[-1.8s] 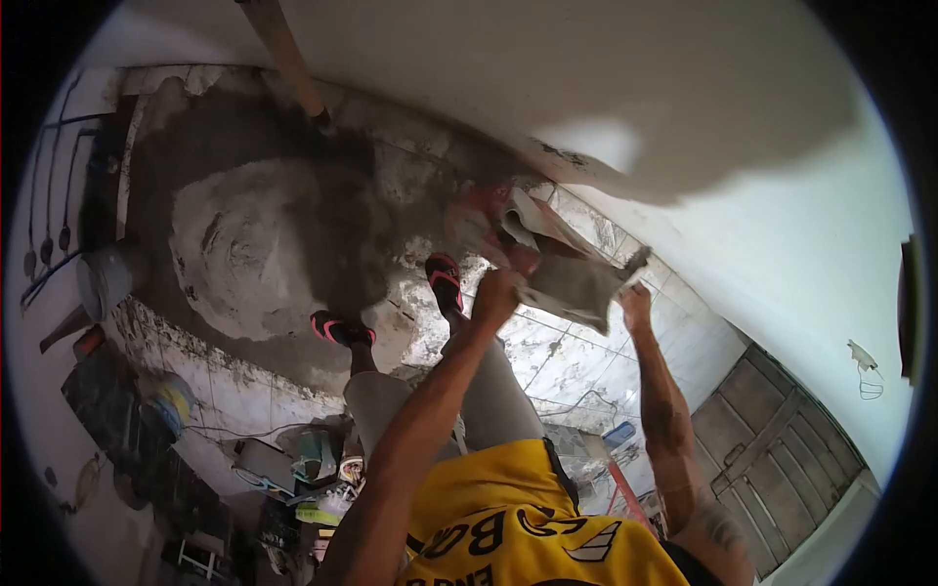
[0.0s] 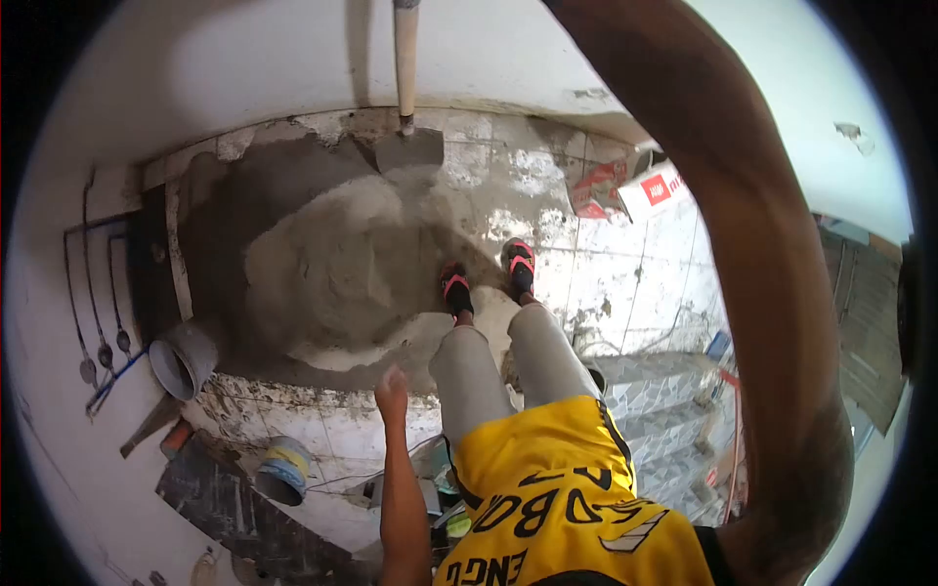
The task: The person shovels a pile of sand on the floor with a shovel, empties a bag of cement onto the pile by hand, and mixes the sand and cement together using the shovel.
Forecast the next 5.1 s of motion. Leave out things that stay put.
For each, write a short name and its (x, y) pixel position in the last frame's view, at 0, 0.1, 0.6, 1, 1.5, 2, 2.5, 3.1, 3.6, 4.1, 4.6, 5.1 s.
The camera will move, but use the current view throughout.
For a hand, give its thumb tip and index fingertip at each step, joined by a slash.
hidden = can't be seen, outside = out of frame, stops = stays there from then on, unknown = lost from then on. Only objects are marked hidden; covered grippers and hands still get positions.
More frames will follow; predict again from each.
shovel with wooden shaft: hidden hidden (540, 287) (522, 307) (495, 285) (492, 262) (485, 254) (506, 288) (486, 350) (456, 373) (504, 347) (542, 370)

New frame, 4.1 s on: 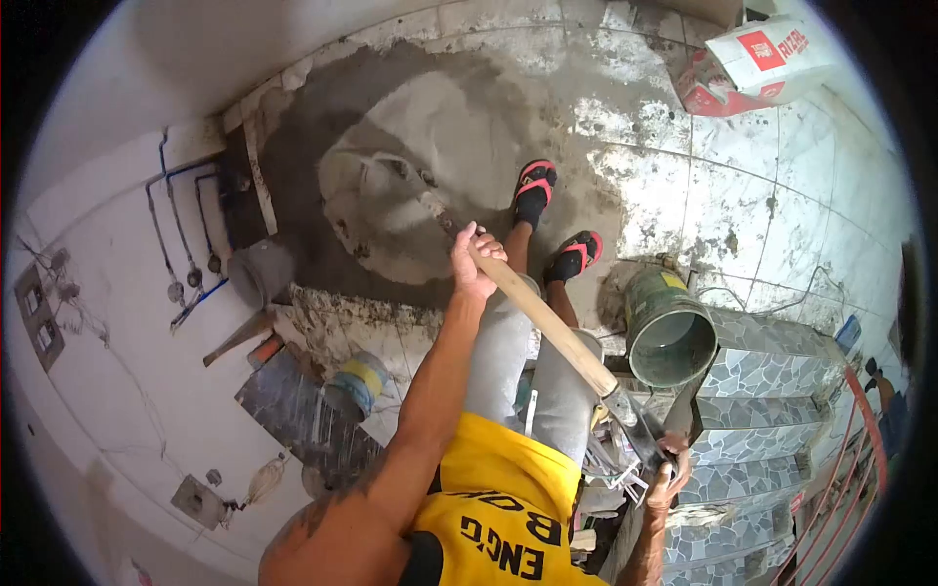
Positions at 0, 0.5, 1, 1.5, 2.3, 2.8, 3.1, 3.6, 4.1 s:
shovel with wooden shaft: (516, 290) (612, 254) (658, 287) (673, 179) (619, 149) (612, 236) (571, 287) (687, 293) (713, 246)
left hand: (473, 225)/(480, 235) (624, 211)/(617, 212) (671, 264)/(666, 264) (673, 147)/(668, 147) (630, 122)/(626, 123) (611, 194)/(604, 199) (515, 223)/(518, 243) (692, 260)/(688, 264) (713, 217)/(710, 221)
right hand: (666, 464)/(665, 446) (644, 455)/(620, 452) (660, 481)/(641, 477) (733, 362)/(712, 358) (657, 321)/(638, 312) (722, 420)/(709, 412) (732, 448)/(718, 433) (760, 490)/(733, 493) (796, 417)/(773, 422)

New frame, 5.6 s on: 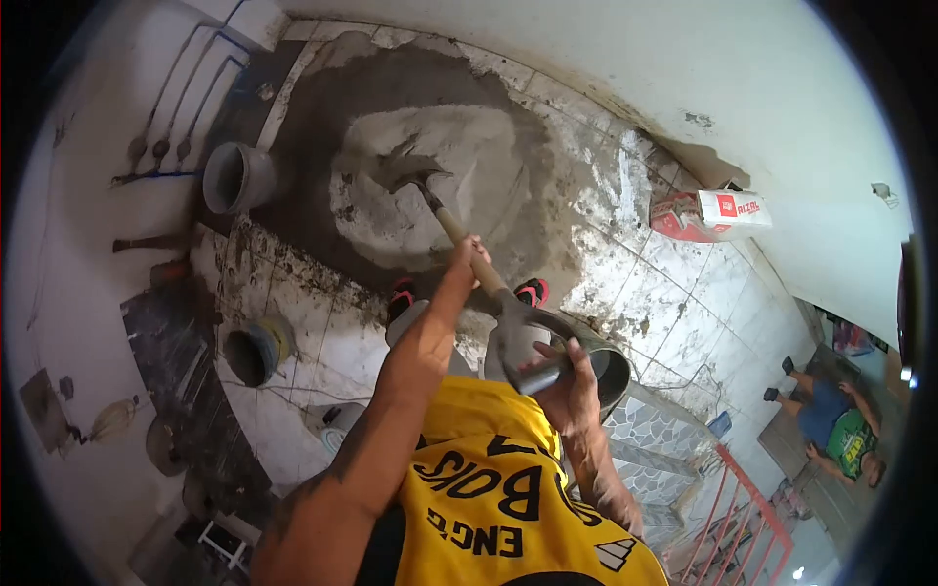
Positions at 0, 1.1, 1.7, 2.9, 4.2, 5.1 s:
shovel with wooden shaft: (472, 256) (383, 277) (236, 237) (160, 225) (216, 182) (248, 191)
light grey plastic bucket: (239, 179) (239, 179) (239, 179) (239, 179) (235, 154) (208, 137)
left hand: (478, 237)/(475, 242) (427, 274)/(425, 275) (295, 238)/(295, 239) (222, 220)/(236, 227) (200, 163)/(203, 160) (186, 158)/(189, 161)
right hand: (574, 348)/(550, 347) (323, 420)/(354, 383) (151, 316)/(165, 292) (150, 287)/(154, 271) (153, 220)/(154, 229) (161, 236)/(160, 247)

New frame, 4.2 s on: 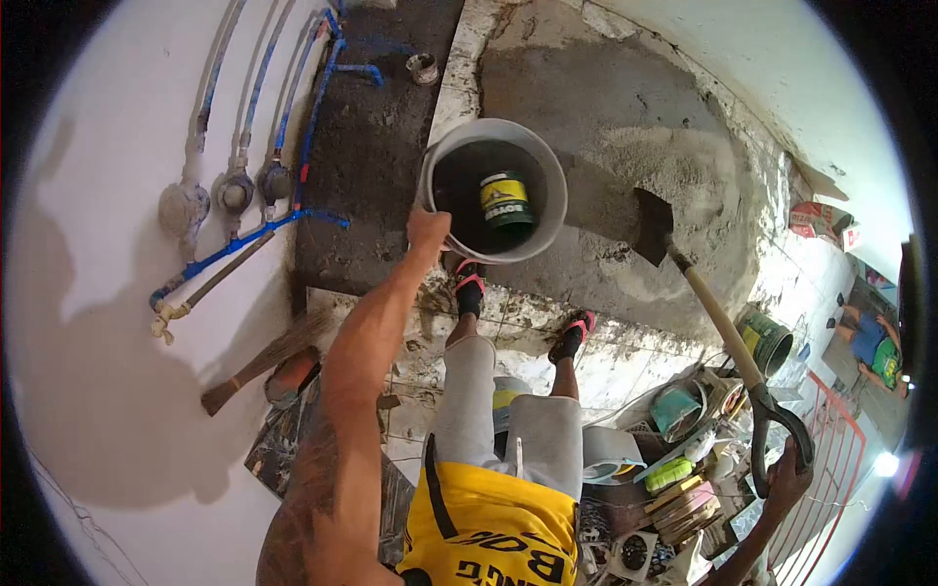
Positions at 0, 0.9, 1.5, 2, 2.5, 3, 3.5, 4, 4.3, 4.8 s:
shovel with wooden shaft: (715, 315) (716, 309) (694, 301) (652, 318) (635, 350) (693, 332) (689, 426) (549, 416) (632, 361) (691, 389)
light grey plastic bucket: (492, 190) (352, 152) (344, 187) (347, 184) (345, 185) (366, 189) stops
left hand: (445, 218)/(430, 207) (342, 203)/(344, 206) (335, 235)/(339, 233) (342, 238)/(338, 239) (352, 243)/(346, 253) (412, 317)/(397, 316) (685, 335)/(677, 351) (570, 400)/(566, 402) (644, 325)/(644, 324) (689, 329)/(687, 329)
right hand: (794, 439)/(788, 447) (800, 445)/(795, 454) (775, 459)/(775, 458) (724, 391)/(729, 396) (722, 398)/(727, 408) (756, 456)/(766, 446) (680, 569)/(678, 558) (492, 551)/(489, 551) (587, 483)/(585, 485) (649, 491)/(658, 489)

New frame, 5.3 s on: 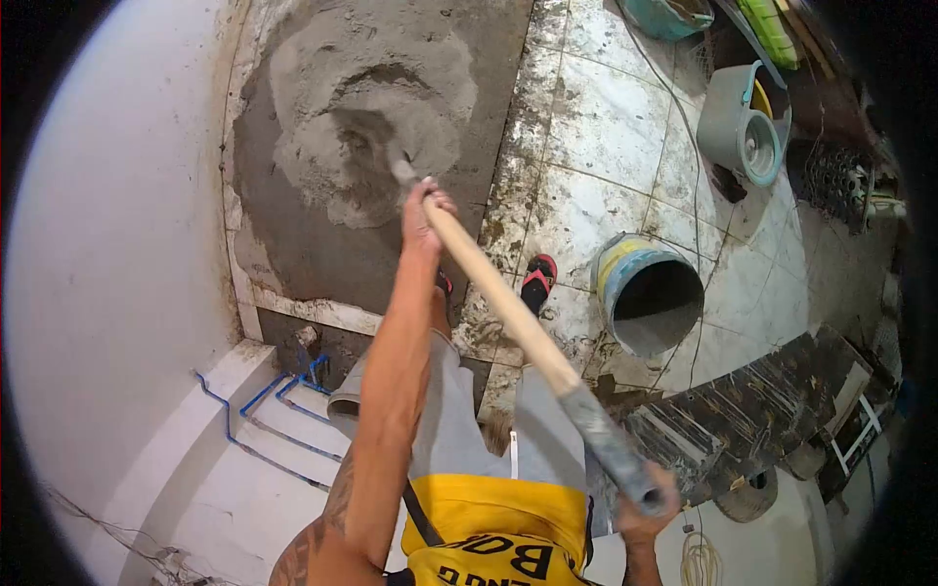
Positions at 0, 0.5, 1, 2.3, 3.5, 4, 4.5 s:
shovel with wooden shaft: (476, 271) (533, 297) (447, 257) (416, 257) (623, 118) (358, 65) (380, 106)
left hand: (428, 180)/(427, 188) (516, 252)/(518, 254) (415, 207)/(402, 212) (390, 211)/(390, 220) (585, 94)/(588, 100) (354, 76)/(351, 85) (370, 118)/(369, 126)
right hand: (624, 480)/(639, 465) (649, 442)/(646, 451) (569, 366)/(569, 367) (543, 353)/(543, 358) (798, 184)/(796, 186) (484, 59)/(483, 47) (631, 237)/(564, 203)

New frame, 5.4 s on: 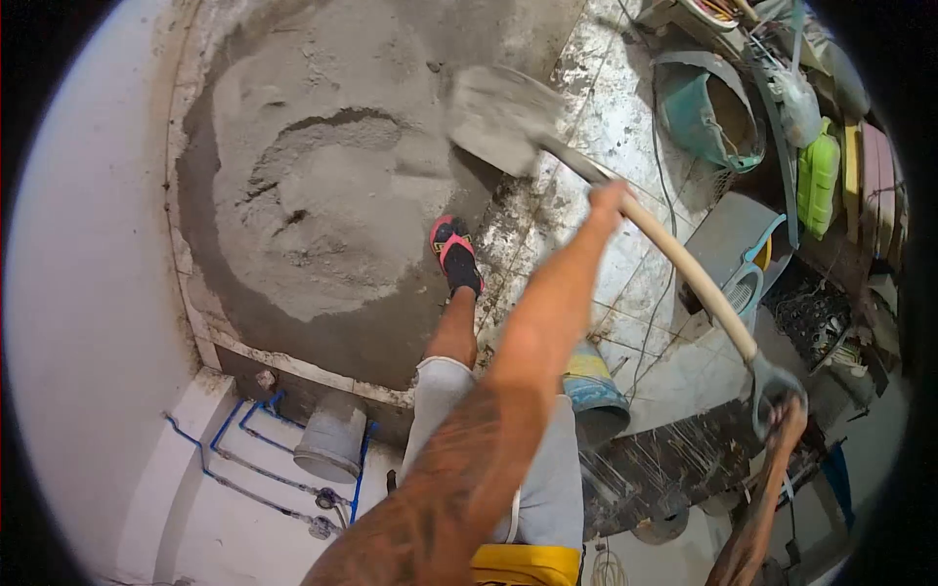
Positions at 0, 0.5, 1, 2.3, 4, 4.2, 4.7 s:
shovel with wooden shaft: (660, 237) (335, 273) (395, 337) (320, 66) (203, 1) outside outside
left hand: (623, 180)/(624, 183) (294, 181)/(291, 196) (339, 240)/(344, 251) (270, 99)/(275, 110) (202, 71)/(210, 76) (257, 11)/(264, 19) outside
right hand: (795, 394)/(792, 389) (616, 507)/(616, 496) (689, 561)/(663, 571) (821, 85)/(818, 68) unknown

